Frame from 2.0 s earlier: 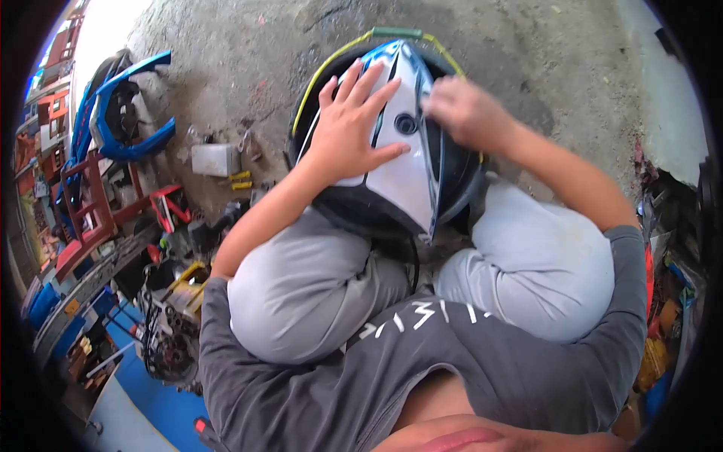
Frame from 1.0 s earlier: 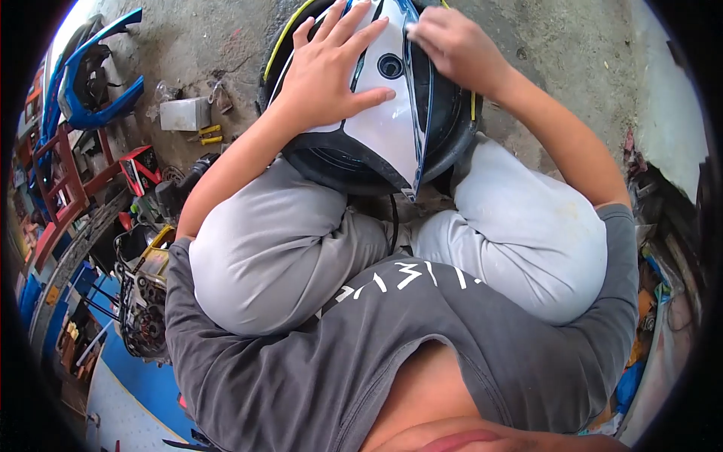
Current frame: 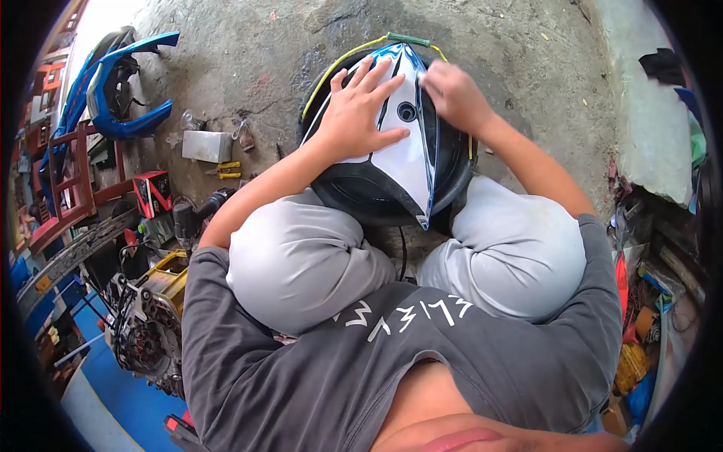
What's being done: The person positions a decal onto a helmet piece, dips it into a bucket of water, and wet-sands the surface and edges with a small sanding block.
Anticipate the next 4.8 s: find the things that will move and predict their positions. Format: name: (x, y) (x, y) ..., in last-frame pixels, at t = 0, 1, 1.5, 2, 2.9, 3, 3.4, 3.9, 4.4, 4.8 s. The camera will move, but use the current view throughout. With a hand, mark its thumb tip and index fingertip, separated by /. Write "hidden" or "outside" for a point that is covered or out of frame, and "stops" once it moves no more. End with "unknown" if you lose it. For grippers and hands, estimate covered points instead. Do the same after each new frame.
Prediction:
small dark gray sanding block: (421, 78) (422, 75) (422, 94) (422, 105) (423, 99) (424, 112) (423, 101) (423, 97) (424, 110) (425, 106)
right hand: (425, 87)/(427, 84) (427, 85)/(425, 82) (426, 103)/(430, 100) (427, 113)/(428, 109) (427, 108)/(433, 107) (431, 124)/(425, 118) (434, 113)/(423, 103) (434, 111)/(424, 101) (433, 119)/(425, 110) (433, 118)/(425, 109)

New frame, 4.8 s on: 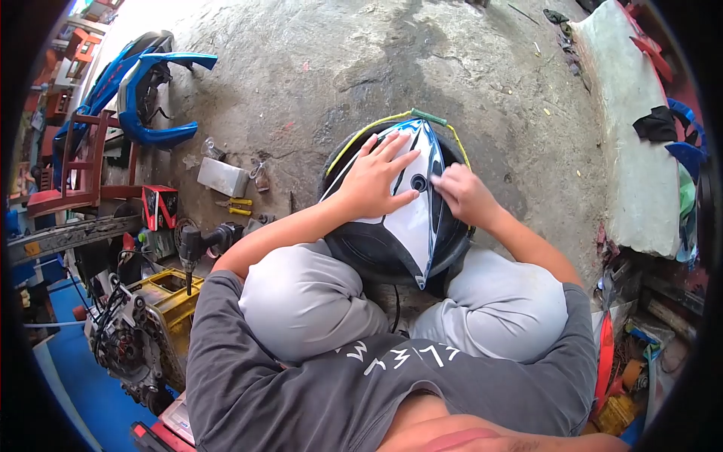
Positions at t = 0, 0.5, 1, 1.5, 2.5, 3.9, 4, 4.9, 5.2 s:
small dark gray sanding block: (435, 180) (433, 188) (434, 182) (435, 163) (434, 190) (434, 165) (435, 156) (435, 154) (435, 140)
right hand: (441, 191)/(435, 183) (442, 202)/(435, 192) (446, 194)/(437, 185) (444, 176)/(436, 167) (441, 202)/(435, 194) (441, 175)/(434, 168) (441, 166)/(436, 158) (441, 163)/(436, 156) (441, 148)/(436, 142)

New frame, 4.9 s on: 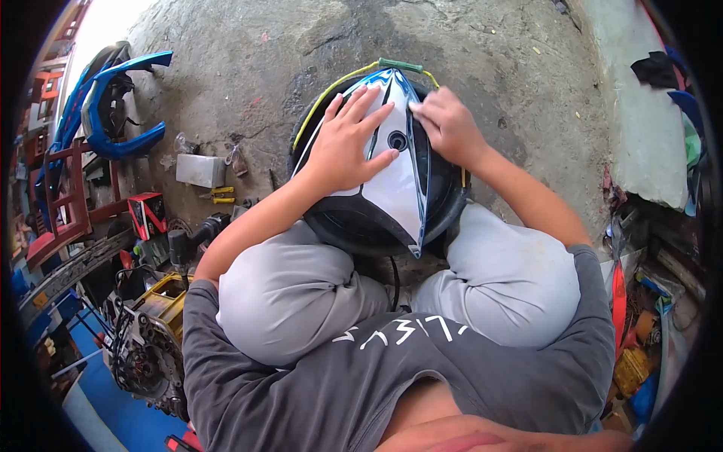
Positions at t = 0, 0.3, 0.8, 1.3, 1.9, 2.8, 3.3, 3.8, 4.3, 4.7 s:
white and blue plastic helmet piece: (384, 147) (385, 144) (384, 157) (385, 163) (380, 202) (391, 190) (400, 180) (389, 150) (387, 156) (391, 161)
small dark gray sanding block: (412, 106) (410, 90) (416, 114) (415, 153) (422, 142) (514, 144) (494, 216) (416, 138) (423, 139) (430, 141)
left hand: (391, 153)/(391, 104) (391, 149)/(391, 101) (393, 171)/(393, 112) (389, 179)/(399, 118) (383, 192)/(396, 143) (359, 211)/(380, 166) (382, 171)/(385, 147) (367, 153)/(356, 130) (371, 153)/(351, 134) (371, 175)/(350, 134)
right hand: (421, 115)/(414, 108) (418, 98)/(411, 92) (424, 126)/(415, 117) (436, 161)/(419, 155) (438, 154)/(427, 147) (533, 158)/(519, 145) (514, 226)/(497, 210) (405, 141)/(408, 128) (413, 153)/(421, 143) (409, 153)/(405, 141)

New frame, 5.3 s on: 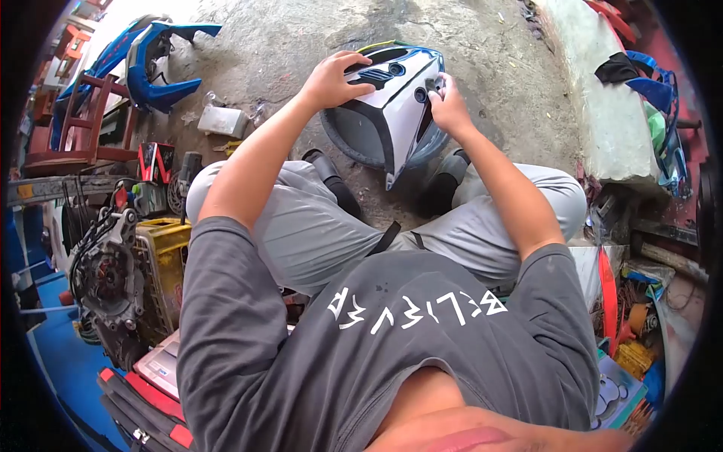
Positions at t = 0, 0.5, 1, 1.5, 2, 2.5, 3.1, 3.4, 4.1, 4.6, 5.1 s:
small dark gray sanding block: (436, 85) (427, 99) (430, 103) (438, 97) (429, 104) (435, 99) (421, 118) (428, 95) (440, 86) stops
left hand: (369, 89)/(367, 61) (372, 87)/(366, 65) (402, 103)/(386, 77) (404, 105)/(387, 82) (405, 103)/(390, 74) (399, 125)/(388, 90) (402, 120)/(388, 87) (405, 108)/(389, 78) (405, 100)/(391, 71) (412, 104)/(387, 82) (409, 106)/(398, 75)
right hand: (430, 93)/(439, 75) (424, 105)/(429, 89) (428, 103)/(427, 96) (429, 95)/(439, 83) (425, 107)/(431, 104) (431, 100)/(438, 98) (417, 118)/(417, 116) (425, 94)/(424, 91) (438, 85)/(438, 84) (435, 90)/(435, 89) (443, 89)/(442, 86)

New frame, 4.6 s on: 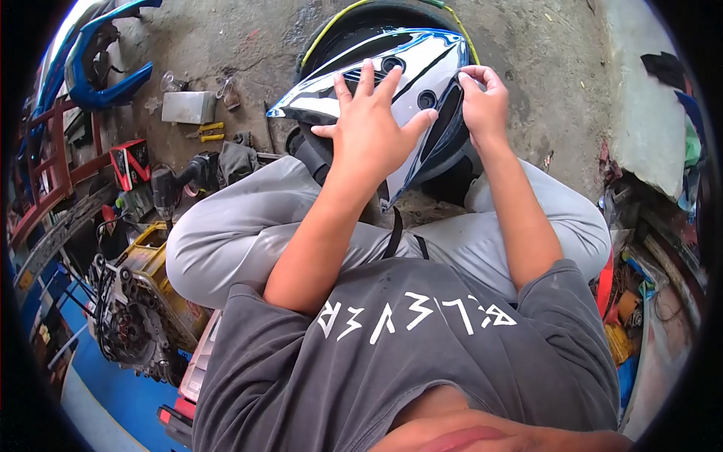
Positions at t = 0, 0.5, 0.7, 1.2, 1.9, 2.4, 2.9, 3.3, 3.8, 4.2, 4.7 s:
white and blue plastic helmet piece: (407, 88) (416, 79) (419, 62) (392, 66) (396, 65) (394, 65) (396, 64) (395, 64) (393, 64) (394, 64) hidden
small dark gray sanding block: (464, 75) (473, 77) (482, 77) (457, 96) (430, 110) (444, 94) (450, 93) (448, 95) (450, 88) (452, 96) (449, 94)
left hand: (428, 116)/(391, 71) (425, 121)/(409, 73) (431, 115)/(426, 77) (398, 101)/(376, 57) (404, 96)/(381, 54) stops
right hand: (461, 74)/(460, 71) (473, 77)/(472, 70) (480, 76)/(479, 71) (449, 91)/(452, 87) (424, 110)/(431, 97) (442, 95)/(443, 90) (449, 93)/(450, 90) (443, 94)/(447, 80) (445, 89)/(446, 69) (444, 93)/(446, 78) (446, 87)/(442, 81)

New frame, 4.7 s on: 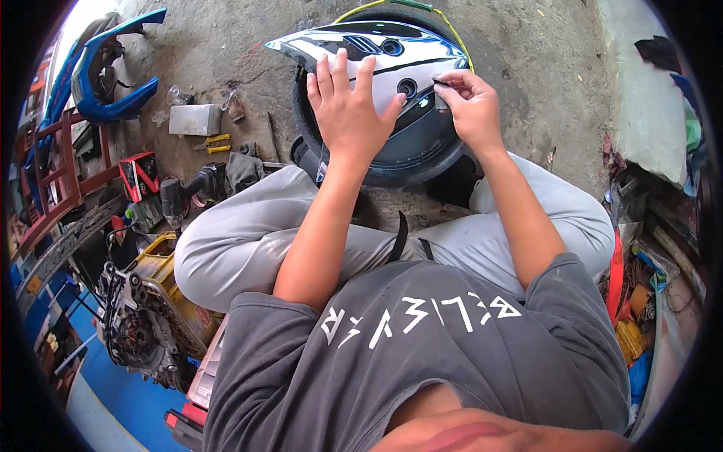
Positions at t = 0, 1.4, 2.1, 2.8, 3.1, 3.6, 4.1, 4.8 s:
small dark gray sanding block: (443, 94) (436, 97) (446, 83) (455, 84) (441, 87) (448, 86) (442, 87) (456, 79)
right hand: (439, 87)/(435, 82) (434, 98)/(430, 89) (445, 86)/(449, 84) (455, 80)/(457, 86) (444, 83)/(446, 87) (450, 82)/(454, 85) (443, 85)/(446, 89) (457, 76)/(460, 83)

